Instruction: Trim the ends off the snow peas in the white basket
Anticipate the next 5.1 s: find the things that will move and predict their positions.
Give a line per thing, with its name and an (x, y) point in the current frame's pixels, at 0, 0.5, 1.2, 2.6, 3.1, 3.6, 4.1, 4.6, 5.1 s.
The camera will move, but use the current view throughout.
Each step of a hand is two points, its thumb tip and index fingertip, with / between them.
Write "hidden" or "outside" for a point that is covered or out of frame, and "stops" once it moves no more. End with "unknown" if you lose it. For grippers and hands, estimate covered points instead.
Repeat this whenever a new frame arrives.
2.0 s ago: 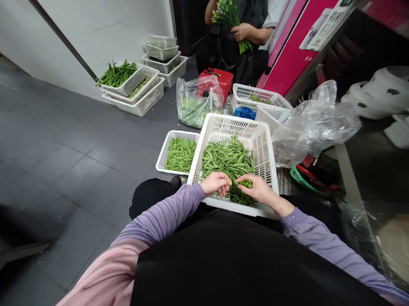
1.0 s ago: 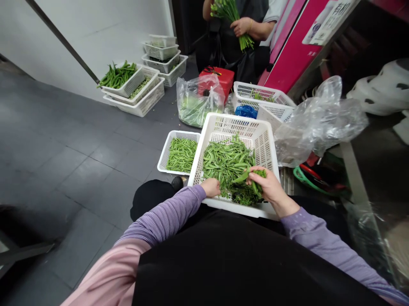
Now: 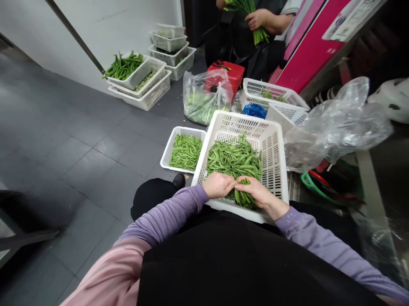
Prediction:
handful of green snow peas: (244, 190) (215, 147) hidden hidden hidden hidden hidden hidden hidden
handful of green snow peas: hidden hidden hidden (250, 202) (251, 198) (252, 196) (253, 193) (248, 200) (250, 199)
left hand: (237, 182)/(230, 187) (221, 198)/(218, 198) (214, 190)/(213, 190) (228, 189)/(228, 182) (236, 195)/(230, 198) (224, 195)/(223, 196) (239, 193)/(235, 195) (236, 202)/(232, 203) (224, 187)/(222, 187)
right hand: (237, 183)/(239, 183) (211, 137)/(211, 139) (222, 193)/(226, 191) (251, 201)/(245, 203) (235, 199)/(238, 202) (249, 172)/(249, 173) (246, 186)/(247, 189) (239, 196)/(243, 198) (249, 199)/(250, 201)

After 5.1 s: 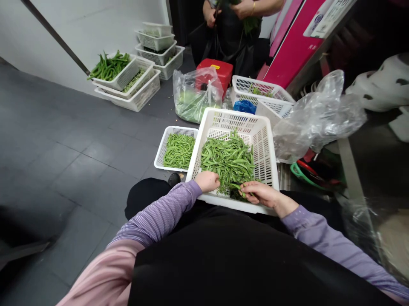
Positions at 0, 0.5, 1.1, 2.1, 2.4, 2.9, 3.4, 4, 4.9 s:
handful of green snow peas: (242, 191) (239, 188) (241, 168) (236, 181) (249, 174) (246, 175) (247, 170) (245, 176) (242, 186)
left hand: (217, 182)/(215, 183) (228, 193)/(225, 191) (219, 192)/(224, 188) (227, 183)/(228, 187) (221, 189)/(218, 192) (229, 188)/(225, 189) (228, 184)/(226, 189) (221, 191)/(223, 193) (219, 182)/(217, 183)
right hand: (240, 191)/(242, 193) (234, 193)/(238, 196) (238, 168)/(237, 168) (230, 184)/(228, 184) (236, 178)/(238, 175) (238, 178)/(237, 173) (249, 162)/(249, 167) (231, 177)/(235, 175) (236, 191)/(239, 189)

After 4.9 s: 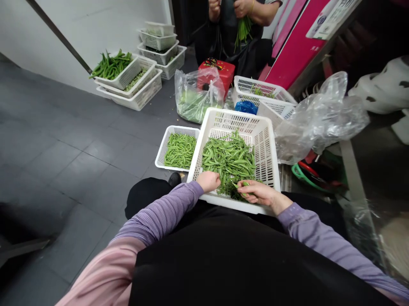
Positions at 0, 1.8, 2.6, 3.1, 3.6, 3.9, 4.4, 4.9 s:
handful of green snow peas: (244, 186) hidden hidden (272, 159) (267, 156) (252, 166) (260, 169) (258, 173)

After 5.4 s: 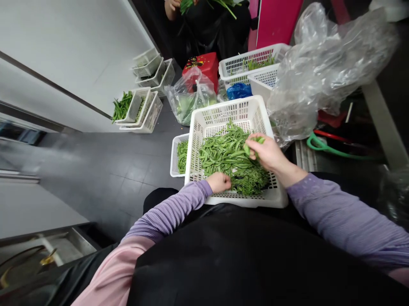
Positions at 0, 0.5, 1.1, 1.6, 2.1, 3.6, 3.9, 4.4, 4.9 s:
handful of green snow peas: (253, 144) (252, 158) (245, 156) (238, 162) (241, 160) (241, 169) (241, 167) (239, 176) (238, 173)
left hand: (228, 185)/(229, 186) (225, 168)/(223, 170) (217, 163)/(216, 161) (228, 163)/(229, 169) (229, 175)/(231, 175) (231, 175)/(231, 173) (229, 179)/(232, 185) (217, 191)/(222, 182) (225, 184)/(225, 184)
right hand: (247, 142)/(249, 141) (238, 154)/(243, 154) (235, 158)/(237, 156) (232, 165)/(230, 163) (233, 162)/(231, 159) (229, 169)/(232, 169) (231, 170)/(229, 167) (238, 186)/(229, 180) (234, 183)/(228, 176)

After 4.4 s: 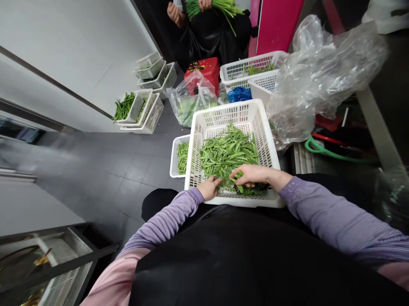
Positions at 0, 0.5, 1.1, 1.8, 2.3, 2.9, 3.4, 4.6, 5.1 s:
handful of green snow peas: (239, 176) (238, 173) (263, 145) (248, 152) (242, 160) (239, 167) (244, 155) (253, 149) (241, 164)
left hand: (217, 191)/(222, 182) (225, 183)/(226, 183) (229, 176)/(234, 172) (230, 168)/(227, 169) (233, 179)/(232, 180) (225, 179)/(226, 184) (228, 174)/(228, 181) (228, 173)/(227, 172) (231, 166)/(231, 173)
right hand: (238, 185)/(229, 179) (235, 181)/(228, 175) (252, 136)/(252, 137) (238, 158)/(241, 156) (233, 165)/(235, 165) (232, 170)/(232, 170) (236, 159)/(236, 157) (243, 152)/(244, 150) (235, 167)/(235, 167)

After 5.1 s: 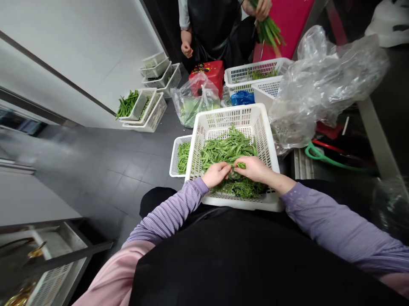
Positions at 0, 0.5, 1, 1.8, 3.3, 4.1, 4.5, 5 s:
handful of green snow peas: (241, 166) (249, 158) (253, 160) (268, 143) (248, 154) (239, 167) (243, 167) (242, 169)
left hand: (231, 168)/(231, 175) (220, 191)/(220, 191) (235, 175)/(226, 180) (225, 183)/(229, 178) (228, 179)/(226, 179) (230, 169)/(230, 171) (233, 175)/(231, 177) (235, 180)/(233, 179)
right hand: (235, 169)/(234, 168) (238, 162)/(238, 161) (241, 157)/(238, 161) (265, 128)/(265, 133) (240, 158)/(242, 159) (233, 175)/(233, 171) (232, 166)/(237, 166) (231, 166)/(235, 168)

